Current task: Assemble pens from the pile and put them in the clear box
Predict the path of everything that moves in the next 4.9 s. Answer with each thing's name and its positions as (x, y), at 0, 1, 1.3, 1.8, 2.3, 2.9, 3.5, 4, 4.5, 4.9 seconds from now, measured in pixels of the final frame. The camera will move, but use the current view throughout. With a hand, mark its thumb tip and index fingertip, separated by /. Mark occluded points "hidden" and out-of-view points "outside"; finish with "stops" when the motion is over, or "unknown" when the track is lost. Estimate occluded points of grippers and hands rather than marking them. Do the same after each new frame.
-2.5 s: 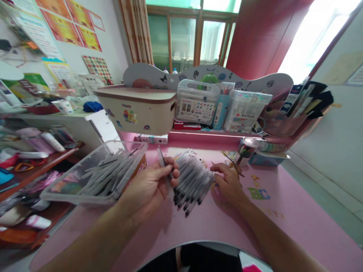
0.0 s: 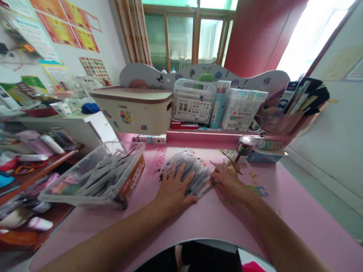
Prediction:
translucent grey pen: (205, 190) (205, 178) (195, 178) (194, 181) (193, 180) (187, 195) (188, 173) (185, 179) (183, 173) (183, 174)
left hand: (196, 198)/(194, 174) (198, 185)/(197, 189) (193, 180)/(192, 179) (197, 179)/(199, 185) (197, 178)/(197, 184) (199, 181)/(200, 180) (193, 172)/(194, 174) (191, 178)/(194, 181) (189, 174)/(191, 174) (188, 173)/(190, 173)
right hand: (216, 182)/(212, 185) (214, 176)/(210, 173) (207, 186)/(202, 184) (197, 185)/(194, 194) (198, 185)/(191, 190) (205, 174)/(211, 189) (204, 175)/(208, 189) (204, 177)/(206, 189) (201, 176)/(202, 184) (202, 175)/(200, 183)

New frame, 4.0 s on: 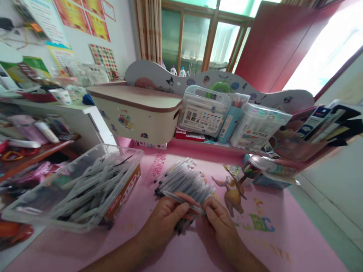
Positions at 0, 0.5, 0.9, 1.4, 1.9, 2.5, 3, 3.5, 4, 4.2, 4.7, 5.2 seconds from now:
translucent grey pen: (184, 203) (183, 195) (183, 195) (184, 197) (184, 196) (185, 198) (187, 197) (182, 194) (179, 198) (179, 203) (191, 222) (181, 206)
left hand: (191, 203)/(194, 204) (190, 199)/(191, 198) (188, 196)/(190, 195) (190, 199)/(192, 199) (191, 199)/(194, 198) (194, 201)/(196, 199) (195, 201)/(197, 199) (187, 193)/(188, 194) (189, 195)/(185, 189) (185, 189)/(185, 202) (194, 205)/(199, 204) (186, 198)/(189, 200)
right hand: (206, 203)/(207, 217) (203, 202)/(202, 209) (204, 201)/(200, 208) (204, 198)/(203, 215) (204, 200)/(202, 214) (209, 198)/(205, 214) (206, 199)/(207, 206) (201, 204)/(204, 211) (205, 200)/(209, 213) (203, 211)/(202, 206) (198, 213)/(190, 197) (208, 200)/(203, 197)

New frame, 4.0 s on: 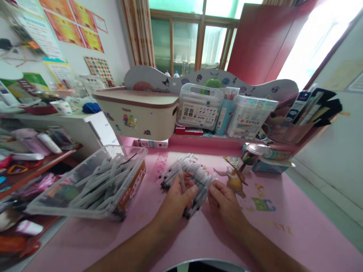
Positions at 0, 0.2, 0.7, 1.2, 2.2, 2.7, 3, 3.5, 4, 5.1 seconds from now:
translucent grey pen: (184, 186) (185, 191) (197, 207) (186, 194) hidden hidden hidden hidden hidden hidden
translucent grey pen: hidden hidden hidden hidden hidden hidden (198, 200) (199, 195) (197, 201) (190, 185)
left hand: (193, 181)/(189, 178) (189, 178)/(190, 190) (198, 193)/(203, 190) (190, 187)/(193, 188) unknown
right hand: (208, 186)/(213, 198) (208, 197)/(206, 192) (203, 199)/(194, 184) (212, 188)/(207, 185) (206, 204)/(201, 205) (208, 202)/(202, 204) (211, 202)/(204, 202) (206, 201)/(200, 199) (200, 208)/(200, 212) (209, 188)/(205, 203)

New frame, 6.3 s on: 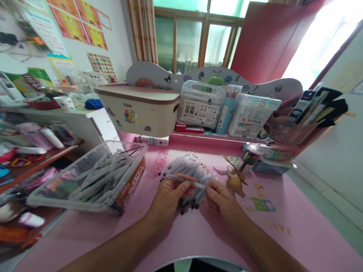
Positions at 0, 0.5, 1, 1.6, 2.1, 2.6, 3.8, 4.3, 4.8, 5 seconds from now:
translucent grey pen: (188, 181) (188, 182) (188, 183) (179, 174) (183, 184) (193, 209) (95, 147) hidden hidden hidden
left hand: (192, 181)/(192, 181) (193, 182)/(193, 182) (193, 182)/(193, 181) (178, 171)/(181, 173) (189, 178)/(189, 184) (199, 198)/(201, 197) (118, 157)/(114, 157) (115, 178)/(116, 174) (157, 201)/(154, 187) (207, 201)/(200, 184)
right hand: (206, 187)/(208, 196) (208, 183)/(206, 195) (206, 183)/(207, 197) (206, 188)/(212, 198) (200, 197)/(203, 201) (203, 205)/(194, 204) (207, 198)/(200, 199) (209, 198)/(205, 201) (209, 194)/(205, 194) (207, 192)/(206, 193)

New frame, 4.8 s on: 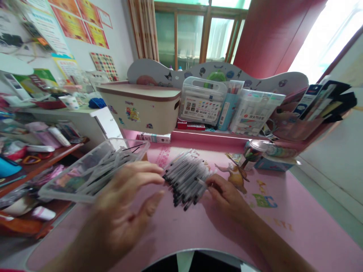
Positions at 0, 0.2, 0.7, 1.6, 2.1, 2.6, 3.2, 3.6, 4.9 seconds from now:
translucent grey pen: (204, 184) (205, 182) (200, 184) (195, 190) (190, 208) (190, 178) (192, 179) (192, 179) (174, 166)
left hand: (159, 196)/(156, 182) (208, 196)/(201, 180) (205, 178)/(200, 180) (202, 177)/(196, 172) (209, 191)/(206, 190) (201, 177)/(203, 178) (199, 176)/(200, 179) (199, 176)/(200, 179) (172, 160)/(179, 163)
right hand: (211, 190)/(206, 190) (208, 188)/(208, 189) (203, 192)/(202, 200) (208, 185)/(202, 187) (210, 182)/(214, 198) (212, 178)/(215, 189) (211, 180)/(210, 186) (212, 178)/(210, 188) (211, 179)/(216, 185)

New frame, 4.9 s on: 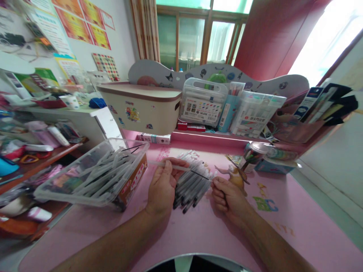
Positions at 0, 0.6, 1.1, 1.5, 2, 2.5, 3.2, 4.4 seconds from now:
translucent grey pen: (174, 167) (188, 188) (196, 202) (195, 200) (181, 182) (127, 136) hidden hidden
translucent grey pen: hidden hidden hidden hidden hidden (205, 199) (207, 199) (198, 188)
left hand: (171, 161)/(179, 165) (190, 177)/(191, 186) (201, 191)/(204, 187) (199, 191)/(203, 189) (191, 178)/(195, 174) (132, 153)/(138, 143) (139, 158)/(147, 148) (203, 184)/(203, 188)
right hand: (211, 181)/(216, 188) (213, 190)/(214, 183) (205, 196)/(196, 191) (209, 191)/(200, 180) (214, 189)/(206, 184) (216, 193)/(206, 187) (216, 191)/(206, 187) (205, 197)/(203, 203)

